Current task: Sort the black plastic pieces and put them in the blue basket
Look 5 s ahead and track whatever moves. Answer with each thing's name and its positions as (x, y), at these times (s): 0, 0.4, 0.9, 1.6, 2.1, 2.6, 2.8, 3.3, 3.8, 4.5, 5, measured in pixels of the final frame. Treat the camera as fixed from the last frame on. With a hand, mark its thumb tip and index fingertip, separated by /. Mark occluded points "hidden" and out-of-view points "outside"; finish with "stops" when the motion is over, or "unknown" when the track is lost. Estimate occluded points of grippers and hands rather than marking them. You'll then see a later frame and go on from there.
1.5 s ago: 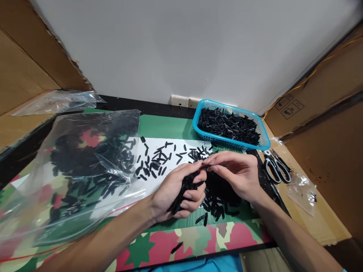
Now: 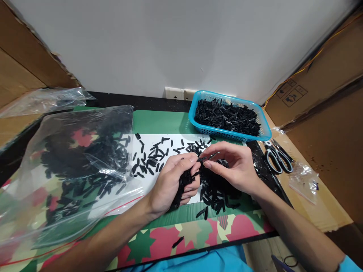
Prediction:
handful of black plastic pieces: (183, 184) (184, 185) (186, 186) (179, 188) (181, 184) (178, 175) (175, 169) (172, 170) (182, 182) stops
small black plastic piece: (178, 242) (178, 242) (178, 242) (178, 242) (178, 242) (178, 242) (179, 243) (195, 176) (201, 158) stops
small black plastic piece: (202, 160) (202, 161) (201, 161) (226, 140) (235, 123) hidden hidden hidden hidden hidden hidden
left hand: (197, 155)/(192, 173) (198, 157)/(193, 174) (202, 159)/(192, 178) (195, 158)/(187, 173) (198, 156)/(189, 173) (195, 151)/(187, 163) (189, 147)/(182, 157) (187, 148)/(180, 160) (199, 153)/(192, 173) stops
right hand: (205, 164)/(203, 156) (205, 163)/(204, 160) (209, 162)/(203, 166) (226, 144)/(233, 138) (235, 128)/(235, 126) (195, 188)/(203, 191) (182, 255)/(183, 235) (200, 181)/(199, 182) (200, 165)/(203, 161) (203, 163)/(203, 159) (205, 164)/(201, 162)

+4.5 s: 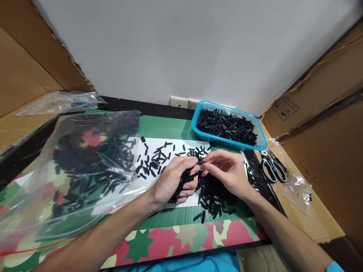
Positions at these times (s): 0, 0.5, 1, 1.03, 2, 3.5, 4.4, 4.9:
small black plastic piece: (200, 163) (201, 163) (199, 166) (199, 166) (200, 166) (206, 157) (209, 147) (208, 153)
right hand: (204, 166)/(204, 163) (205, 168)/(202, 166) (203, 172)/(200, 172) (203, 172)/(200, 172) (203, 167)/(203, 170) (208, 157)/(208, 157) (213, 148)/(211, 147) (211, 152)/(210, 153)

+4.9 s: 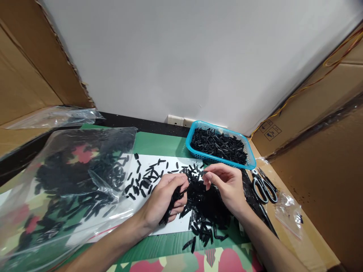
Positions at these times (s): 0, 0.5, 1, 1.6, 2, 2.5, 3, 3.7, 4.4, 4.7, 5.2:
handful of black plastic pieces: (174, 199) (177, 209) (186, 224) (180, 211) (179, 209) (178, 208) (178, 208) (178, 209) (177, 209) (178, 209) (179, 204)
small black plastic piece: hidden hidden hidden (199, 184) (198, 185) (196, 184) (195, 186) (195, 188) (196, 187) (196, 188) (202, 173)
left hand: (190, 175)/(182, 190) (199, 184)/(187, 199) (208, 209)/(191, 212) (199, 186)/(186, 203) (198, 184)/(186, 201) (194, 180)/(184, 203) (194, 181)/(184, 203) (196, 184)/(185, 203) (194, 181)/(185, 202) (195, 181)/(184, 203) (193, 175)/(185, 201)
right hand: (205, 172)/(204, 173) (208, 177)/(206, 182) (194, 199)/(193, 204) (201, 182)/(202, 183) (201, 185)/(200, 184) (198, 187)/(199, 186) (200, 186)/(199, 188) (199, 186)/(197, 188) (198, 189)/(198, 190) (199, 191)/(199, 192) (206, 175)/(204, 175)

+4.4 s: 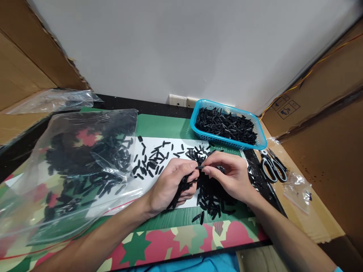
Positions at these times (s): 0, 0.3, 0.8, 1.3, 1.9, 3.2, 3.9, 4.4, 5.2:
handful of black plastic pieces: (181, 188) (182, 188) (183, 183) (189, 188) (182, 185) (187, 184) (191, 184) (191, 185) (180, 185)
small black plastic piece: (200, 167) (200, 168) (206, 154) hidden hidden hidden hidden hidden hidden
left hand: (198, 161)/(189, 181) (199, 161)/(188, 182) (196, 155)/(189, 181) (198, 155)/(195, 189) (197, 160)/(189, 179) (203, 170)/(190, 186) (206, 173)/(193, 188) (206, 164)/(191, 182) (197, 159)/(185, 179)
right hand: (203, 169)/(202, 170) (203, 171)/(204, 171) (211, 155)/(209, 155) (199, 178)/(192, 175) (204, 169)/(205, 167) (205, 175)/(200, 180) (203, 176)/(208, 188) (207, 170)/(213, 184) (209, 165)/(205, 165)

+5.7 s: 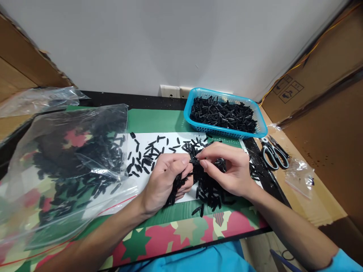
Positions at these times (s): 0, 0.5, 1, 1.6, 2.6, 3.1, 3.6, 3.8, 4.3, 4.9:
handful of black plastic pieces: (177, 185) (179, 181) (179, 185) (178, 182) (184, 184) (185, 184) (177, 181) (176, 180) (179, 183) (185, 182)
small black plastic piece: (194, 160) (195, 163) (196, 159) (193, 160) (195, 162) (196, 161) (201, 155) (196, 161) (194, 163) (197, 167)
left hand: (192, 158)/(181, 177) (199, 162)/(183, 184) (195, 158)/(181, 178) (194, 155)/(183, 176) (198, 161)/(186, 181) (200, 159)/(189, 179) (192, 156)/(183, 175) (191, 155)/(183, 175) (195, 156)/(185, 176) (202, 165)/(189, 187)
right hand: (203, 162)/(198, 163) (199, 165)/(195, 167) (199, 160)/(199, 159) (197, 163)/(195, 165) (204, 166)/(193, 168) (200, 166)/(198, 175) (206, 156)/(201, 160) (203, 162)/(198, 165) (200, 165)/(195, 168) (201, 169)/(197, 178)

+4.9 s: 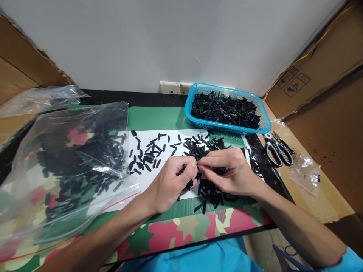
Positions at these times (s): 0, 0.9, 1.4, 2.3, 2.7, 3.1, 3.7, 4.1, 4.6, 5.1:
handful of black plastic pieces: (186, 180) (174, 177) (175, 182) (180, 179) (181, 179) (188, 179) (185, 171) (180, 182) (184, 184) (191, 185)
small black plastic piece: (197, 164) (199, 154) (194, 161) (193, 159) (193, 159) (196, 160) (197, 161) (195, 159) (195, 162) (198, 164)
left hand: (203, 162)/(190, 184) (188, 149)/(182, 168) (192, 151)/(184, 172) (194, 150)/(188, 169) (196, 152)/(187, 172) (198, 158)/(191, 180) (201, 164)/(188, 181) (195, 153)/(186, 177) (196, 156)/(186, 180) (199, 164)/(193, 185)
right hand: (202, 166)/(198, 176) (200, 154)/(204, 160) (199, 160)/(196, 159) (201, 160)/(196, 161) (200, 161)/(196, 163) (203, 164)/(200, 175) (199, 165)/(204, 175) (202, 160)/(198, 165) (200, 163)/(196, 169) (202, 169)/(205, 181)

